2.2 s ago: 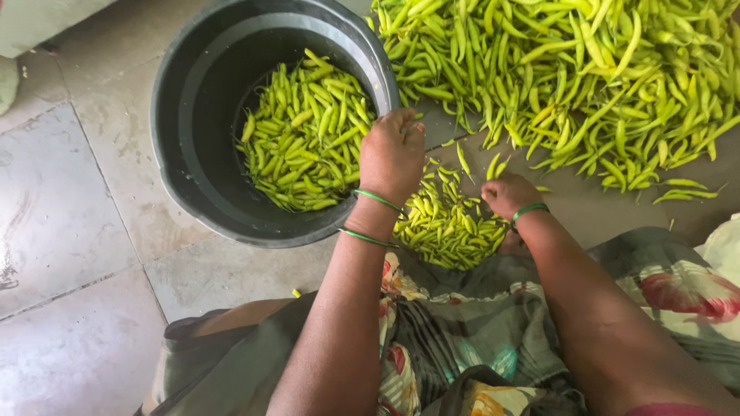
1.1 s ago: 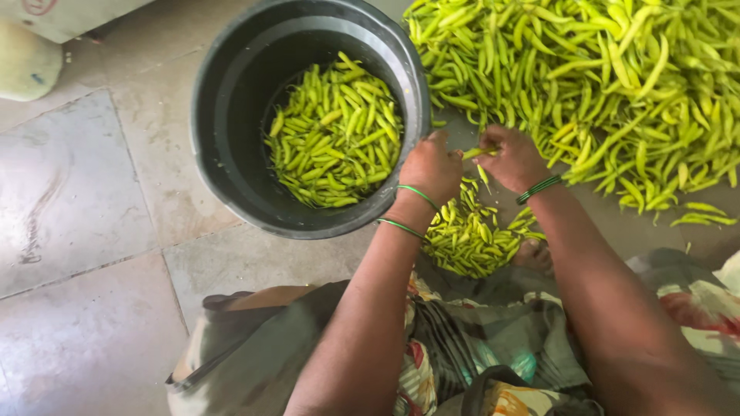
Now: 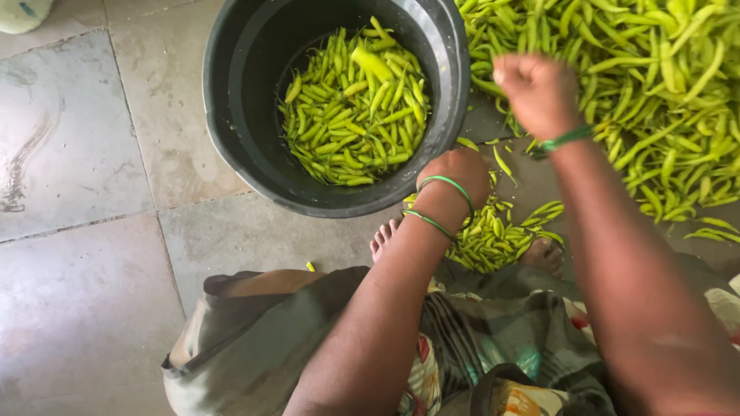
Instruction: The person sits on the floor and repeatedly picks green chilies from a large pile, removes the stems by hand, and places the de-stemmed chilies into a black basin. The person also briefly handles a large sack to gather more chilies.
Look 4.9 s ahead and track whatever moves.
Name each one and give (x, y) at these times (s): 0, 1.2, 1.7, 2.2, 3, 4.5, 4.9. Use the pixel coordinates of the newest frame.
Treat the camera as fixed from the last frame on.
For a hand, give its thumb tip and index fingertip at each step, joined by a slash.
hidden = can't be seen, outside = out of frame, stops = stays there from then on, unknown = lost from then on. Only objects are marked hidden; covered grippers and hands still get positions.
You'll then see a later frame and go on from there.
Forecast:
yellow-green chili: hidden (535, 120) (508, 108) hidden hidden hidden hidden
left hand: (475, 182)/(471, 176) (507, 145)/(510, 146) (496, 122)/(491, 136) (480, 168)/(471, 171) (504, 161)/(496, 143) (489, 143)/(490, 139) (486, 152)/(482, 149)
right hand: (495, 72)/(494, 64) (554, 110)/(548, 81) (514, 101)/(514, 88) (538, 109)/(536, 94) (548, 135)/(543, 136) (481, 204)/(481, 184) (573, 191)/(586, 159)

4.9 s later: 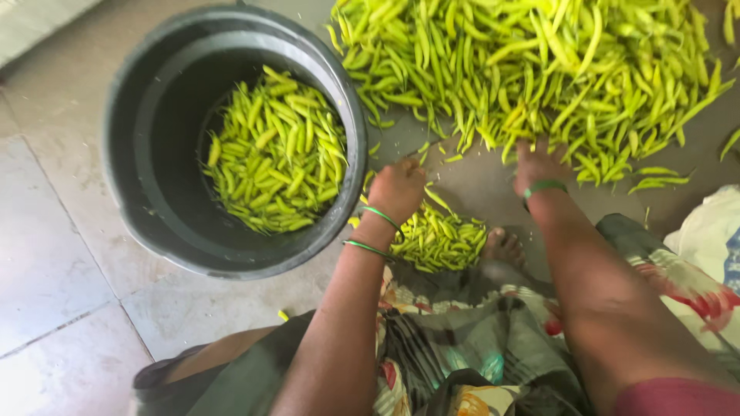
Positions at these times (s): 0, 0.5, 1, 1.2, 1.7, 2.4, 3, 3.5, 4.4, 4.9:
handful of green chilies: hidden hidden (624, 182) (626, 225) (597, 210) (656, 372) (592, 222) (694, 165) (613, 213) (553, 354)
left hand: (419, 173)/(417, 169) (444, 167)/(441, 161) (497, 191)/(493, 163) (546, 247)/(537, 204) (535, 219)/(535, 192) (478, 177)/(484, 168) (463, 161)/(465, 139) (500, 228)/(485, 215) (536, 251)/(529, 220) (452, 170)/(445, 166)
right hand: (521, 180)/(524, 148) (509, 167)/(522, 152) (673, 175)/(643, 162) (672, 213)/(643, 191) (673, 236)/(621, 189) (577, 333)/(601, 353) (593, 208)/(560, 182) (631, 181)/(630, 138) (584, 215)/(602, 205) (505, 331)/(533, 328)

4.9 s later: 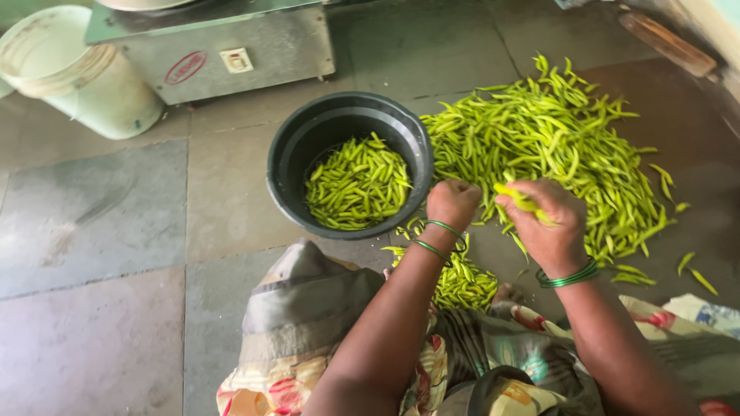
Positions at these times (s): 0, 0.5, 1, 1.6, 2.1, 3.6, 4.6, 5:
handful of green chilies: (523, 202) (527, 182) (541, 177) (526, 181) (508, 181) hidden hidden hidden
light green chili: hidden hidden hidden hidden hidden hidden (456, 227) (460, 194)
left hand: (473, 191)/(469, 194) (476, 181)/(472, 159) (493, 185)/(496, 180) (493, 190)/(487, 194) (487, 204)/(492, 204) (448, 228)/(446, 226) (455, 238)/(453, 235) (452, 216)/(446, 220)
right hand: (502, 194)/(514, 180) (518, 196)/(513, 179) (570, 172)/(557, 162) (514, 185)/(519, 178) (530, 163)/(517, 160) (473, 182)/(472, 177) (460, 219)/(461, 219) (460, 180)/(460, 183)

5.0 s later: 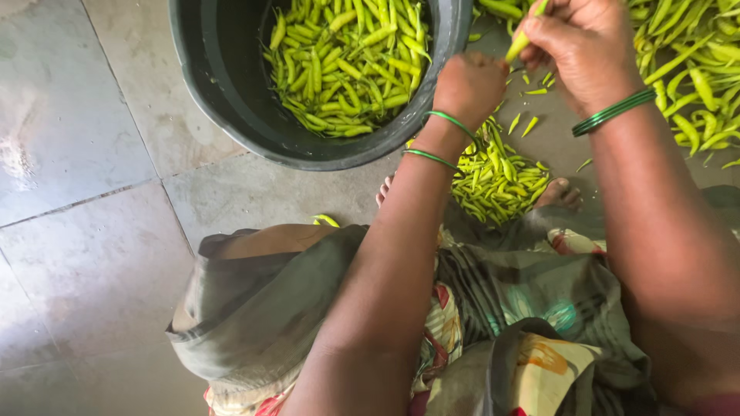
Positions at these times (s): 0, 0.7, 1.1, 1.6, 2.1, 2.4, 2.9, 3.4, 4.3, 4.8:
curved green chili: (598, 115) (598, 115) (598, 115) (598, 115) (598, 115) (598, 115) (544, 82) (573, 47) hidden hidden
left hand: (504, 67)/(494, 74) (494, 98)/(487, 97) (488, 91)/(485, 92) (507, 102)/(500, 100) (495, 111)/(489, 109) (486, 116)/(478, 114) (518, 86)/(511, 95) (532, 75)/(529, 88) (466, 151)/(461, 149) (469, 145)/(464, 143)
right hand: (530, 19)/(529, 27) (451, 162)/(452, 142) (500, 131)/(497, 127) (545, 84)/(542, 69) (606, 0)/outside (580, 137)/(595, 128) (555, 84)/(547, 75) (565, 53)/(565, 33) (572, 70)/(568, 46) (524, 34)/(498, 4)

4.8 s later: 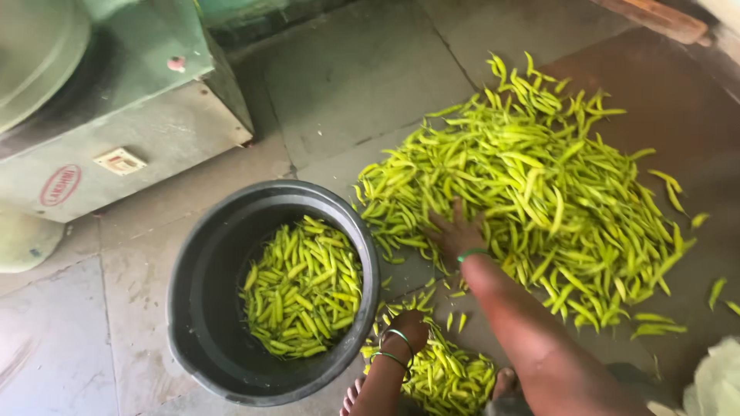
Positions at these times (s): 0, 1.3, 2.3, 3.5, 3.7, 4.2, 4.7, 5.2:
handful of green chilies: hidden (623, 287) (557, 292) hidden hidden hidden hidden hidden
short green chili: hidden hidden hidden (491, 319) (451, 281) (437, 284) hidden hidden
left hand: (425, 322)/(421, 320) (492, 286)/(499, 274) (482, 299)/(478, 303) (433, 265)/(421, 249) (436, 273)/(419, 249) (422, 267)/(419, 267) (347, 252)/(319, 227) (390, 251)/(382, 245)
right hand: (442, 241)/(419, 223) (635, 287)/(634, 250) (540, 280)/(542, 275) (494, 326)/(498, 321) (463, 288)/(457, 282) (446, 279)/(444, 280) (444, 293)/(446, 288) (447, 278)/(443, 277)

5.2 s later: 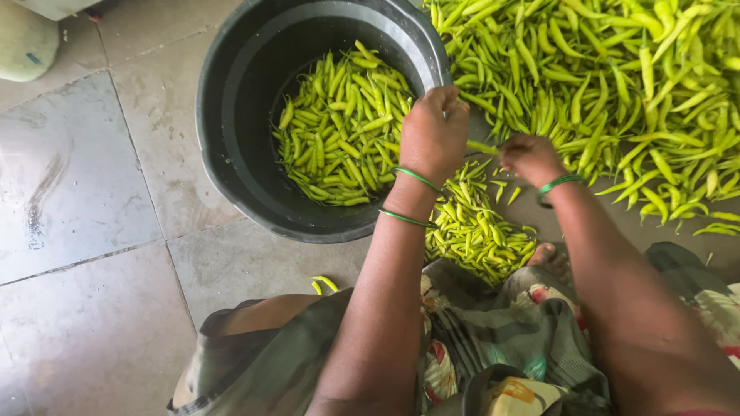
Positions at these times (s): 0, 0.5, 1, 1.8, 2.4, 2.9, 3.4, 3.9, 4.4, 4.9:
green chili: (483, 148) (491, 128) (525, 115) hidden hidden hidden hidden hidden hidden hidden
long yellow-green chili: hidden hidden hidden hidden (538, 106) (533, 107) (460, 97) hidden hidden hidden
left hand: (464, 107)/(452, 100) (480, 122)/(479, 116) (503, 135)/(510, 120) (478, 115)/(466, 112) (515, 139)/(513, 141) (500, 128)/(500, 137) (386, 72)/(390, 83) (431, 83)/(426, 70) (507, 144)/(501, 132) (496, 142)/(494, 142)
right hand: (506, 153)/(500, 153) (511, 136)/(505, 135) (508, 112)/(523, 118) (518, 147)/(516, 149) (538, 114)/(537, 106) (524, 114)/(531, 103) (460, 118)/(453, 78) (580, 167)/(605, 160) (535, 140)/(534, 125) (517, 130)/(523, 121)

